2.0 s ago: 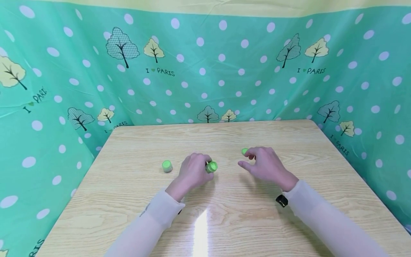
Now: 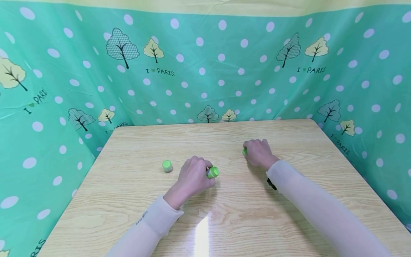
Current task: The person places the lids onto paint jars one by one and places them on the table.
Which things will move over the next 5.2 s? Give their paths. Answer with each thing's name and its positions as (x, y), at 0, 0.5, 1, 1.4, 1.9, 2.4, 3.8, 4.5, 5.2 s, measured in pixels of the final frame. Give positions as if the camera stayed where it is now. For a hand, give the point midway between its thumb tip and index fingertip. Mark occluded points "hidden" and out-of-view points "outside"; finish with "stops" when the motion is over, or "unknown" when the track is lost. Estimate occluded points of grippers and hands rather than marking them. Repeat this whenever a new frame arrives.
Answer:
light green jar lid: (245, 152) (246, 151) (246, 153) (245, 155) (240, 161) (235, 164) (224, 172) stops
right hand: (244, 155) (244, 152) (243, 154) (241, 157) (236, 163) (231, 167) (220, 176) stops

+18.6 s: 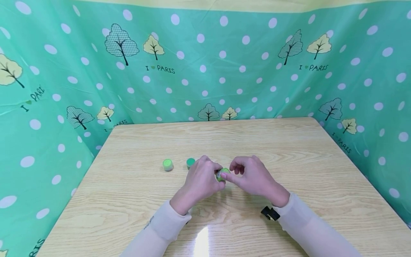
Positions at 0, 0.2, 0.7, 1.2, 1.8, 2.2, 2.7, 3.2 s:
light green jar lid: (225, 173) (226, 173) (226, 173) (225, 173) (225, 173) (224, 172) (220, 174) (220, 181)
left hand: (220, 180) (221, 180) (221, 180) (220, 181) (220, 181) (220, 178) (218, 181) (214, 186)

